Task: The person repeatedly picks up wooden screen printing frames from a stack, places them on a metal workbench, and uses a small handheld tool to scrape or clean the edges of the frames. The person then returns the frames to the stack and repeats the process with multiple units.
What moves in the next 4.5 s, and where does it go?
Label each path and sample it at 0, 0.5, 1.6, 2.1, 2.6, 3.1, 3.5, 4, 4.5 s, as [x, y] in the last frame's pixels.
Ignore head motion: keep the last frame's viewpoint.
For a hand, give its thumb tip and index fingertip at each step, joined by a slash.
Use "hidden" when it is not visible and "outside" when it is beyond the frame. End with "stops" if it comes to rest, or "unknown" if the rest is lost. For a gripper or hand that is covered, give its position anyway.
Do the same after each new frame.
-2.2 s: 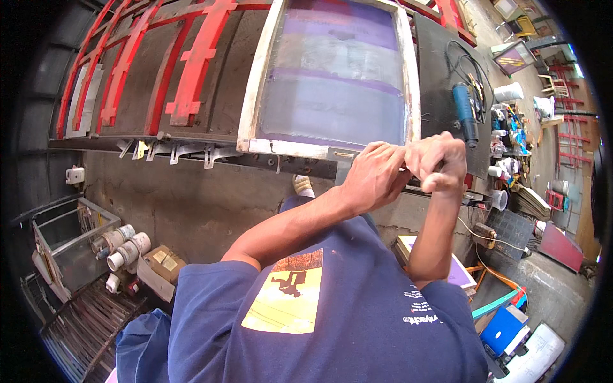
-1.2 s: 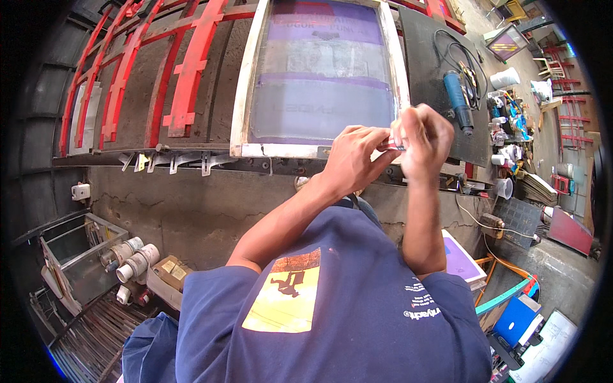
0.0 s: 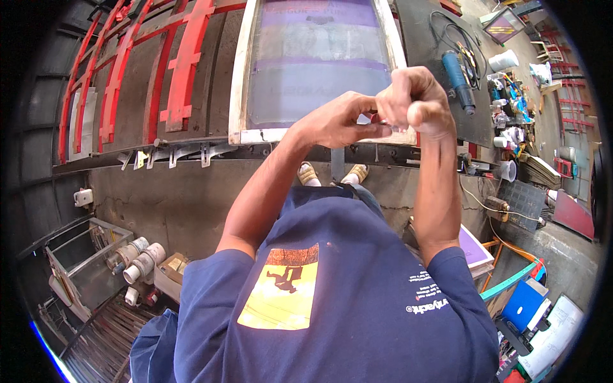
red and white handled screwdriver: [377, 119] [393, 101] [392, 102] [391, 106] [396, 115] [418, 133] [388, 183] [368, 172] [380, 175]
T-shaped metal bracket: [337, 160] [337, 160] [337, 160] [337, 160] [338, 146] [343, 143] [330, 171] [306, 158] [185, 168]
left hand: [389, 133]/[385, 125] [395, 114]/[387, 96] [395, 122]/[375, 112] [398, 123]/[390, 102] [333, 152]/[322, 147] [353, 151]/[355, 155] [338, 180]/[336, 186] [313, 171]/[306, 174] [194, 163]/[196, 158]
right hand: [401, 114]/[402, 114] [382, 80]/[396, 77] [388, 117]/[398, 91] [388, 115]/[399, 88] [412, 110]/[418, 94] [440, 134]/[440, 123] [399, 193]/[386, 174] [379, 182]/[369, 169] [388, 183]/[380, 171]

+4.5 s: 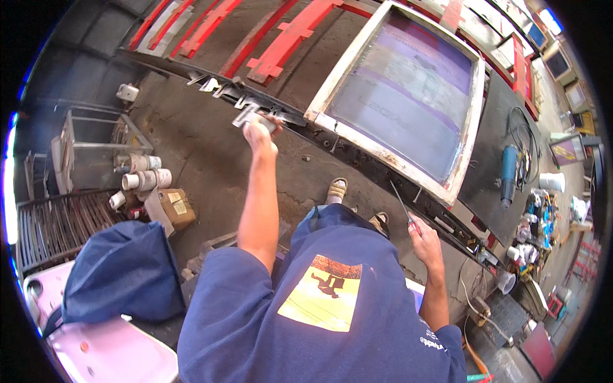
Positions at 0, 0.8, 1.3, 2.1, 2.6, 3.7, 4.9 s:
pale wooden screen frame with purple and grey mesh: [407, 96] [407, 96] [407, 96] [417, 99] [548, 199] [461, 309] [438, 337]
red and white handled screwdriver: [408, 216] [412, 236] [424, 224] hidden hidden hidden hidden
left hand: [258, 116]/[261, 113] [372, 185]/[378, 176] [374, 186]/[369, 179] [326, 75]/[318, 93] [468, 102]/[469, 98] [486, 312]/[486, 309] [458, 331]/[453, 325]
right hand: [411, 226]/[410, 213] [412, 248]/[414, 233] [428, 237]/[427, 223] [453, 172]/[443, 183] [473, 283]/[473, 276] [415, 295]/[414, 288] [405, 334]/[401, 321]

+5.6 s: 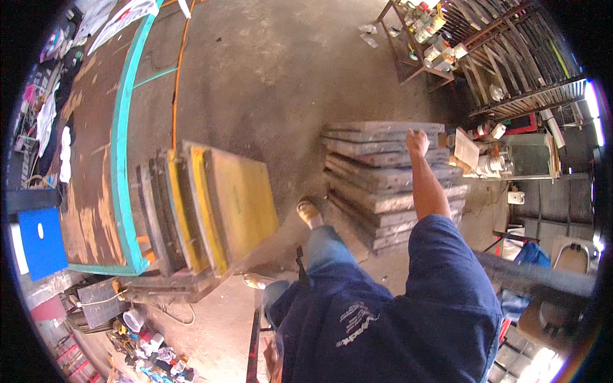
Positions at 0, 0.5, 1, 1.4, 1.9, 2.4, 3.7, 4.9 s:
worn wooden screen frame with dark mesh: [383, 127] [388, 126] [383, 100] [366, 70] [312, 103] [255, 119] outside [384, 382]
left hand: [261, 319]/[265, 318] [278, 305]/[281, 307] [260, 309]/[261, 309] [312, 127]/[291, 122] [349, 117]/[328, 108] [296, 225]/[249, 218] outside/[422, 380] [430, 358]/[427, 355]
right hand: [407, 130]/[409, 133] [420, 133]/[420, 143] [401, 91]/[400, 98] [388, 63]/[389, 70] [375, 93]/[376, 115] [318, 190]/[301, 194] outside [331, 380]/outside

